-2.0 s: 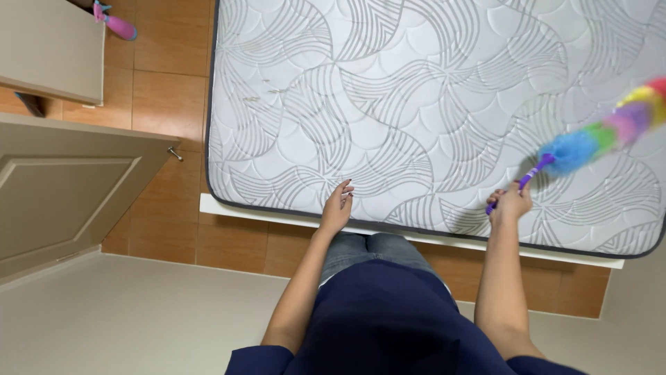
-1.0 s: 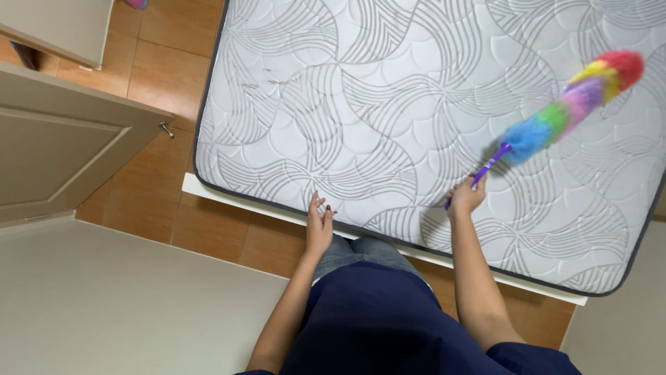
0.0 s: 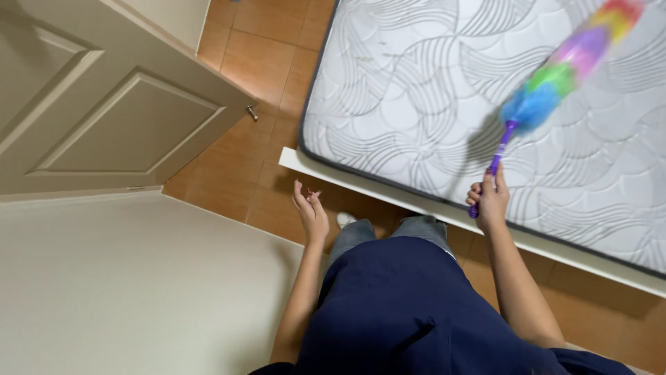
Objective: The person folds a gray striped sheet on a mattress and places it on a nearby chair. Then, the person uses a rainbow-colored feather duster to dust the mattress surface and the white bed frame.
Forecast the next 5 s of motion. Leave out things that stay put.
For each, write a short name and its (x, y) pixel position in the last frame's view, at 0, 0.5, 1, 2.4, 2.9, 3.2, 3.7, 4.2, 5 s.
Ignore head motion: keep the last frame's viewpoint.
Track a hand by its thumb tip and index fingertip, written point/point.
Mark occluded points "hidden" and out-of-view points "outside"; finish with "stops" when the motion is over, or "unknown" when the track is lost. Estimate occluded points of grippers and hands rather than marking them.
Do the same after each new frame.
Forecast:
rainbow feather duster: (553, 81) (296, 79) (374, 52) outside outside outside outside outside outside
left hand: (306, 194)/(294, 183) (308, 175)/(306, 162) (297, 145)/(304, 138) (262, 28)/(272, 40) outside/(284, 4) outside outside outside outside
right hand: (480, 176)/(490, 162) (358, 180)/(359, 162) (354, 148)/(366, 136) (325, 67)/(339, 63) outside outside outside outside outside

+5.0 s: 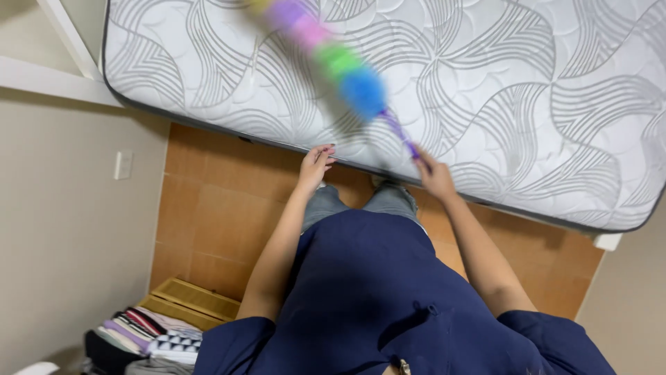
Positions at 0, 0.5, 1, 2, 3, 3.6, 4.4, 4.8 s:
rainbow feather duster: (337, 61) (299, 76) (335, 12) outside outside outside (478, 73) (383, 19)
left hand: (326, 151)/(332, 146) (275, 176)/(282, 171) (282, 157)/(288, 152) (295, 99)/(302, 95) (198, 59)/(207, 58) (209, 55)/(217, 54) (235, 42)/(242, 43) (259, 78)/(266, 80)
right hand: (412, 163)/(409, 146) (339, 170)/(343, 154) (363, 145)/(366, 129) (367, 111)/(362, 90) (254, 68)/(257, 55) (338, 59)/(350, 50) (396, 129)/(406, 127) (332, 117)/(348, 109)

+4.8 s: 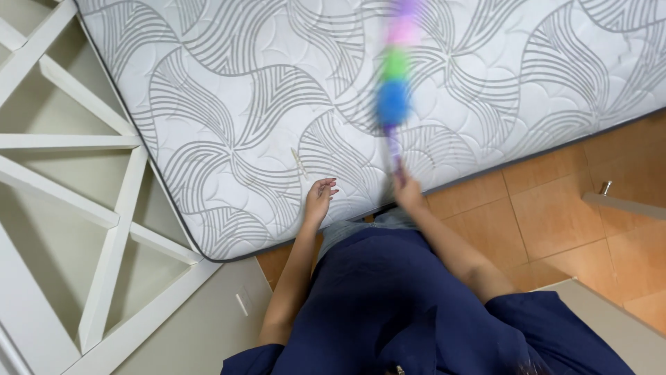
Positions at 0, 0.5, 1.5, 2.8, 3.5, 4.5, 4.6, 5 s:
rainbow feather duster: (395, 64) (457, 60) (479, 131) outside outside outside outside outside
left hand: (328, 183)/(332, 179) (381, 174)/(385, 169) (401, 179)/(404, 179) (612, 131)/(606, 126) outside outside outside outside
right hand: (405, 170)/(412, 154) (474, 166)/(476, 151) (498, 233)/(498, 224) outside outside outside outside outside

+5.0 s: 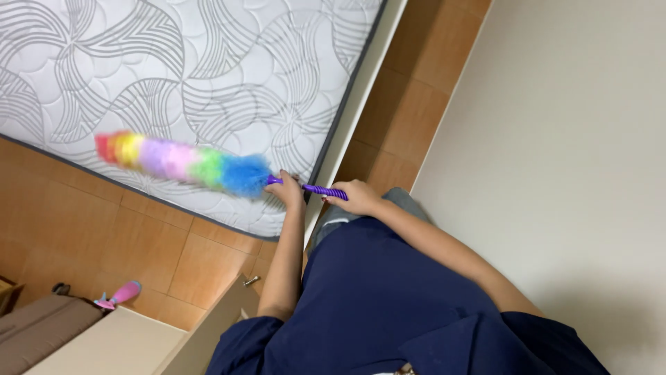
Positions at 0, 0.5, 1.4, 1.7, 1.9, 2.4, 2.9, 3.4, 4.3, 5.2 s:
rainbow feather duster: (209, 169) (370, 1) (298, 11) outside outside outside outside outside outside outside
left hand: (282, 170)/(274, 179) (428, 69)/(411, 65) (300, 31)/(309, 27) (302, 9)/outside outside outside outside outside outside outside
right hand: (329, 198)/(334, 195) (437, 83)/(436, 92) outside outside outside outside outside outside outside outside

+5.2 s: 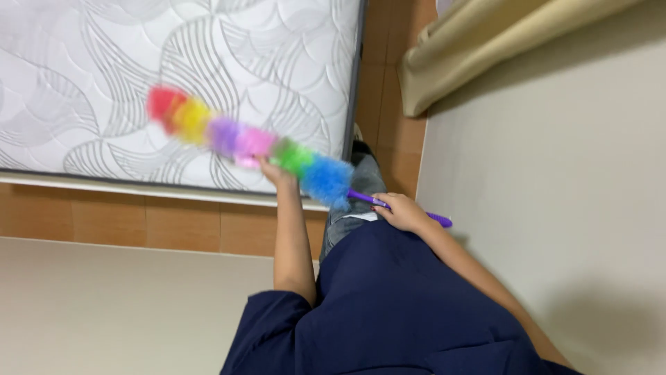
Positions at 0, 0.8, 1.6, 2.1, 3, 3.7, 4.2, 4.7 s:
rainbow feather duster: (292, 158) (323, 45) outside outside outside outside outside outside
left hand: (257, 152)/(268, 140) (310, 150)/(305, 165) (341, 71)/(342, 72) (323, 81)/(328, 87) outside outside outside outside
right hand: (377, 203)/(374, 197) (422, 44)/(422, 43) outside outside outside outside outside outside

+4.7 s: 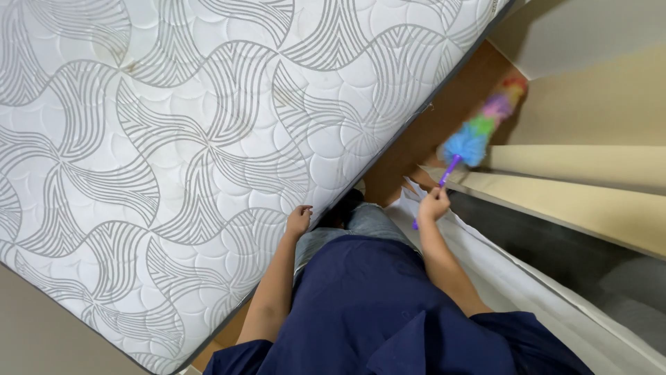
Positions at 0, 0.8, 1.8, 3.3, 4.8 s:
rainbow feather duster: (480, 127) (203, 253) (174, 267) outside (109, 361)
left hand: (308, 208)/(311, 206) (249, 244)/(262, 242) (217, 296)/(218, 286) outside/(142, 370) outside
right hand: (440, 185)/(440, 184) (288, 248)/(272, 238) (254, 254)/(251, 245) outside outside

